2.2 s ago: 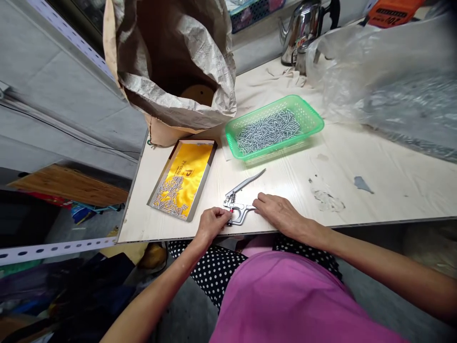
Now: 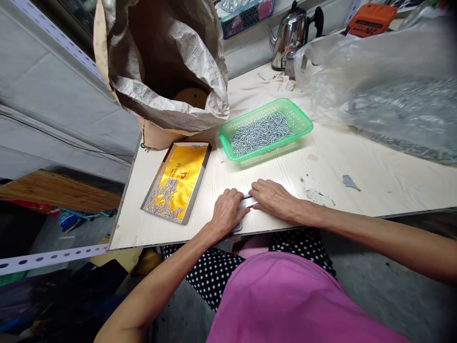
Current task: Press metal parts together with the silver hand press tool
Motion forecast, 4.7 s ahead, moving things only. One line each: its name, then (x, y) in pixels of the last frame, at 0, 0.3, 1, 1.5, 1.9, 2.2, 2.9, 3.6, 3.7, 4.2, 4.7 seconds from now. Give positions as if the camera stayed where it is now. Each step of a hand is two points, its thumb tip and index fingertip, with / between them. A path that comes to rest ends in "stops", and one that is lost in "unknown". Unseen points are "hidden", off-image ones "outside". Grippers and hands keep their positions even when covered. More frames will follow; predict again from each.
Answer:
silver hand press tool: (245, 204) (244, 202) (225, 209) (223, 217) (221, 211) (229, 207) (229, 203) (229, 206) (230, 207) (230, 210) (230, 211)
left hand: (248, 208)/(244, 201) (246, 206)/(242, 201) (269, 226)/(266, 213) (269, 229)/(266, 213) (174, 192)/(178, 190) (173, 193)/(177, 194) (214, 206)/(212, 207) (219, 213)/(217, 217) (218, 213)/(216, 218) (226, 222)/(215, 229) (228, 225)/(220, 232)
right hand: (253, 203)/(255, 200) (251, 202)/(252, 197) (228, 199)/(227, 199) (202, 207)/(205, 209) (243, 160)/(237, 154) (243, 212)/(242, 209) (242, 207)/(243, 207) (243, 206)/(243, 207) (243, 206)/(243, 207) (243, 209)/(243, 208) (245, 217)/(229, 185)

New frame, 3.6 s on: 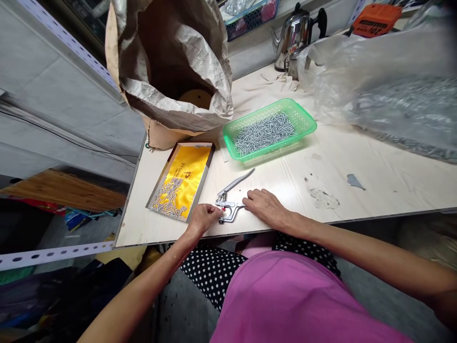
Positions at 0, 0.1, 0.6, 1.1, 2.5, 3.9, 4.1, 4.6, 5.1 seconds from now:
silver hand press tool: (233, 205) (234, 206) (234, 208) (235, 210) (241, 204) (225, 214) (221, 215) stops
left hand: (223, 212)/(221, 215) (222, 212)/(221, 216) (230, 220)/(220, 227) (233, 223)/(225, 230) (244, 210)/(241, 196) (258, 215)/(260, 208) (262, 231)/(268, 228) (173, 197)/(177, 197) (174, 192)/(177, 195)
right hand: (247, 205)/(247, 206) (247, 204)/(247, 206) (247, 207)/(247, 206) (249, 216)/(233, 184) (251, 208)/(248, 194) (228, 209)/(228, 208) (220, 214)/(224, 214) (210, 207)/(209, 209) (239, 159)/(239, 157)

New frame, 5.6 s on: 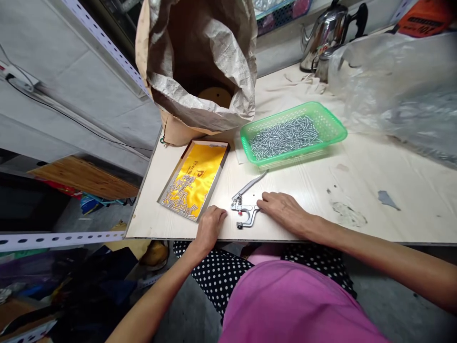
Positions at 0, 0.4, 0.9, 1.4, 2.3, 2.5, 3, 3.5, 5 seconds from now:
silver hand press tool: (251, 207) (253, 207) (255, 208) (256, 209) (258, 208) (264, 207) (263, 201) (253, 203) (246, 205)
left hand: (226, 213)/(228, 215) (226, 215)/(229, 218) (249, 214)/(241, 220) (250, 221)/(244, 226) (259, 219)/(252, 200) (266, 213)/(264, 188) (263, 200)/(259, 198) (284, 227)/(285, 212) (191, 188)/(192, 190)
right hand: (265, 207)/(262, 208) (267, 206)/(265, 208) (265, 206)/(264, 208) (265, 213)/(257, 192) (265, 213)/(263, 195) (267, 215)/(262, 193) (264, 199)/(266, 196) (272, 177)/(271, 179) (256, 210)/(259, 212)

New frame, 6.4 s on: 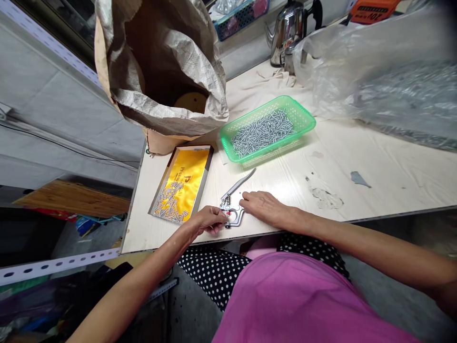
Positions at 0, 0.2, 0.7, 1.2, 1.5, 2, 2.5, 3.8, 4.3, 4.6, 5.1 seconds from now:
silver hand press tool: (237, 207) (237, 211) (234, 216) (239, 214) (242, 214) (239, 212) (235, 213) (239, 213) stops
left hand: (234, 221)/(224, 222) (235, 224)/(225, 225) (233, 230)/(226, 232) (230, 230)/(227, 231) (232, 229)/(226, 231) (229, 230)/(226, 232) (257, 231)/(262, 230) (231, 229)/(227, 234) stops
right hand: (246, 207)/(245, 208) (235, 208)/(232, 208) (233, 226)/(227, 226) (245, 192)/(238, 189) (250, 187)/(247, 189) (242, 182)/(243, 186) (244, 183)/(245, 188) (253, 213)/(251, 214) (253, 218)/(249, 207) (255, 218)/(239, 187) (253, 215)/(251, 197)

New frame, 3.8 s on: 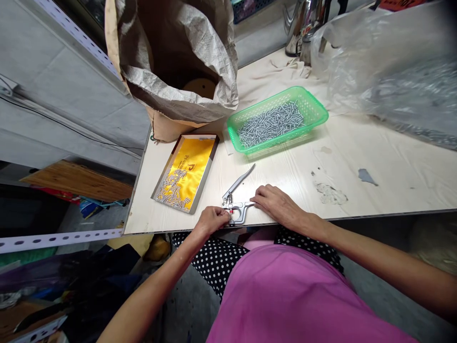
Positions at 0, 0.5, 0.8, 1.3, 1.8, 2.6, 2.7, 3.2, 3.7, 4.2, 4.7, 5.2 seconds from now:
silver hand press tool: (241, 203) (241, 203) (240, 203) (241, 203) (249, 198) (249, 189) (249, 189) (236, 194) (236, 205) (235, 201) (237, 197) (237, 197)
left hand: (232, 217)/(228, 221) (235, 217)/(227, 222) (235, 217)/(227, 222) (235, 216)/(226, 224) (253, 207)/(252, 181) (253, 195)/(249, 181) (255, 199)/(253, 184) (279, 219)/(271, 198) (277, 219)/(269, 197) (195, 188)/(198, 190) (191, 192)/(196, 194) (220, 202)/(222, 202)
right hand: (255, 203)/(253, 204) (255, 207)/(251, 197) (257, 208)/(243, 177) (255, 205)/(254, 188) (260, 206)/(253, 186) (257, 194)/(255, 179) (259, 195)/(255, 177) (249, 169)/(250, 170) (218, 212)/(223, 213) (247, 129)/(241, 118) (248, 201)/(246, 203) (249, 198)/(250, 201)

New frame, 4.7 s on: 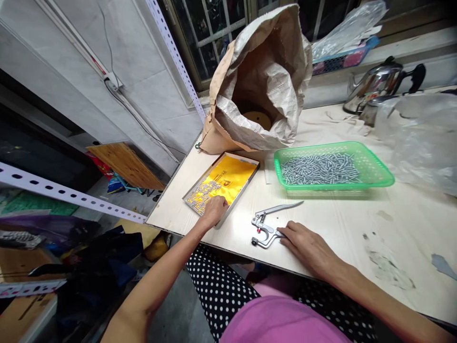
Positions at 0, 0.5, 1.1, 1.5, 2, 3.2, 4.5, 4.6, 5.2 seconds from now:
silver hand press tool: (271, 229) (271, 229) (272, 228) (273, 230) (274, 232) (271, 233) (282, 232) (283, 232) (284, 228)
left hand: (224, 205)/(227, 208) (254, 227)/(255, 228) (265, 233)/(258, 234) (267, 237)/(255, 239) (267, 246)/(255, 243) (263, 243)/(252, 248) (286, 238)/(283, 219) (287, 238)/(284, 222) (288, 228)/(286, 226)
right hand: (283, 238)/(280, 238) (284, 234)/(284, 238) (288, 232)/(284, 236) (288, 233)/(285, 237) (281, 244)/(279, 216) (284, 239)/(277, 214) (294, 239)/(292, 219) (294, 237)/(293, 222) (293, 227)/(293, 226)

